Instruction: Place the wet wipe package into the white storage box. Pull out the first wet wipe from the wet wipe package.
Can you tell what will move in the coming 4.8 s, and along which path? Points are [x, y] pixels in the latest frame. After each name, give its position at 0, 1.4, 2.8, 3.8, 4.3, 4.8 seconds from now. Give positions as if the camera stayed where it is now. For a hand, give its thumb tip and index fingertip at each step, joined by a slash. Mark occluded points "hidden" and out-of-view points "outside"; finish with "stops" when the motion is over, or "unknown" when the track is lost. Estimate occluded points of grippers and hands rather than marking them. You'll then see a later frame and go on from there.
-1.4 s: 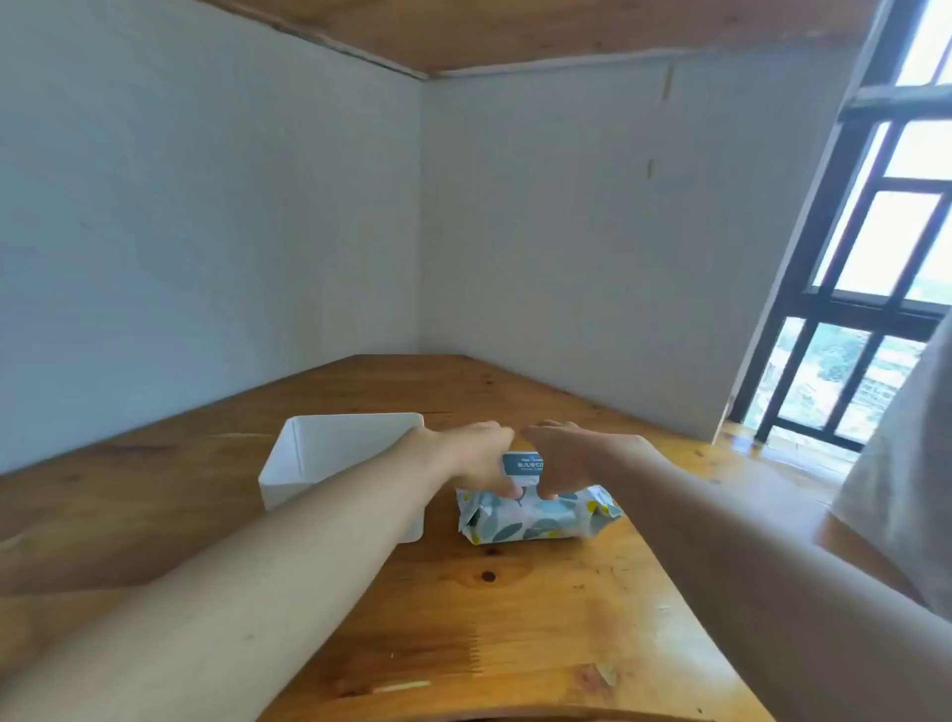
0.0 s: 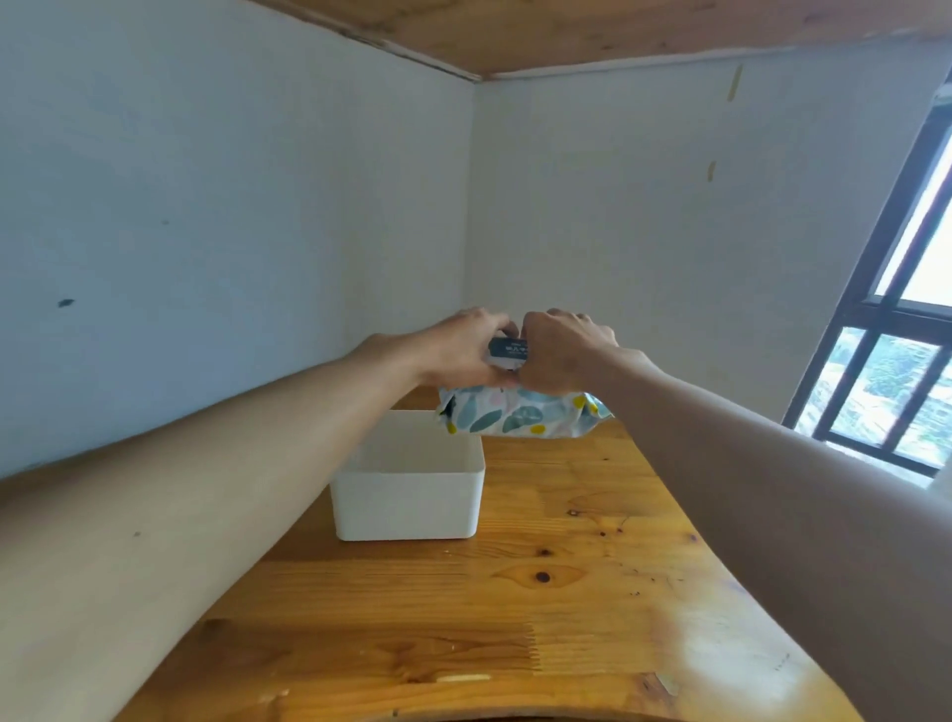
leaf-patterned wet wipe package: [519, 396] [402, 445] [407, 466] stops
left hand: [526, 384]/[524, 344] [411, 434]/[414, 400] [404, 473]/[403, 461] [396, 469]/[407, 434] [369, 420]/[392, 411] [387, 447]/[396, 447]
right hand: [504, 372]/[525, 344] [399, 423]/[405, 406] [429, 470]/[419, 459] [409, 470]/[419, 469] [417, 429]/[425, 445] [446, 407]/[444, 403]

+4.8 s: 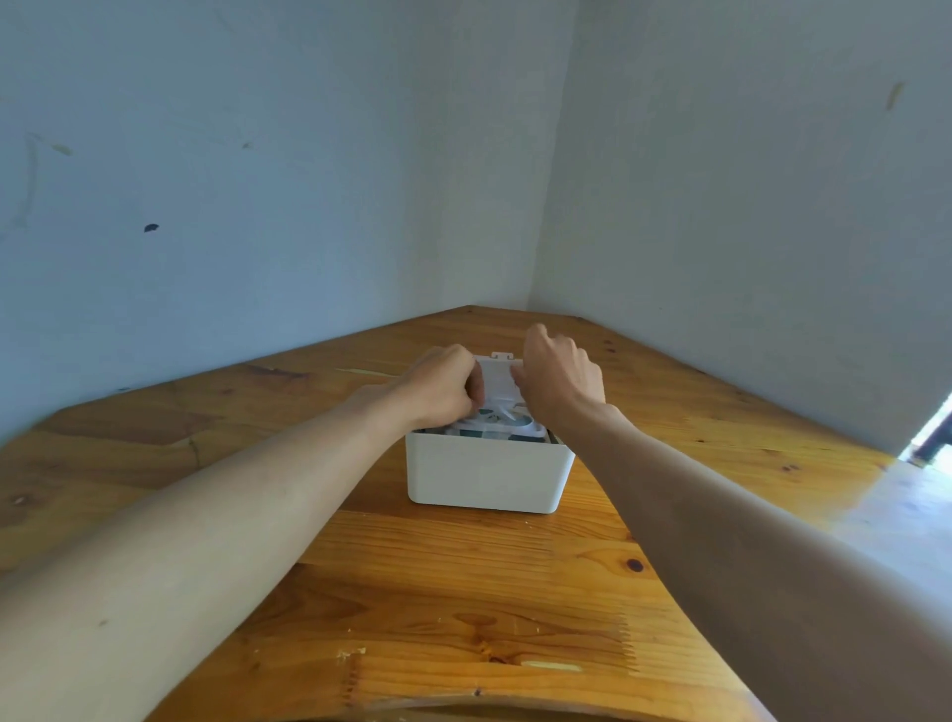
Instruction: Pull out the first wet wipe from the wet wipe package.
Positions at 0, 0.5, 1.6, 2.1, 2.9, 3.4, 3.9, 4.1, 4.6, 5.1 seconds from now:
white wet wipe: hidden hidden [492, 411] [493, 404] [497, 392] [500, 378] [499, 376] [500, 376] [504, 369] [504, 368]
left hand: [469, 405]/[479, 406] [490, 406]/[515, 401] [485, 372]/[484, 386] [489, 380]/[496, 378] [490, 364]/[494, 372] [479, 369]/[483, 365] [480, 359]/[479, 357] [472, 347]/[466, 363] [462, 342]/[462, 351] [458, 335]/[459, 330]
right hand: [536, 366]/[536, 362] [504, 395]/[509, 390] [510, 404]/[514, 407] [489, 411]/[504, 414] [507, 388]/[515, 375] [517, 358]/[525, 360] [512, 348]/[527, 342] [527, 371]/[540, 347] [553, 342]/[554, 335] [572, 341]/[562, 344]

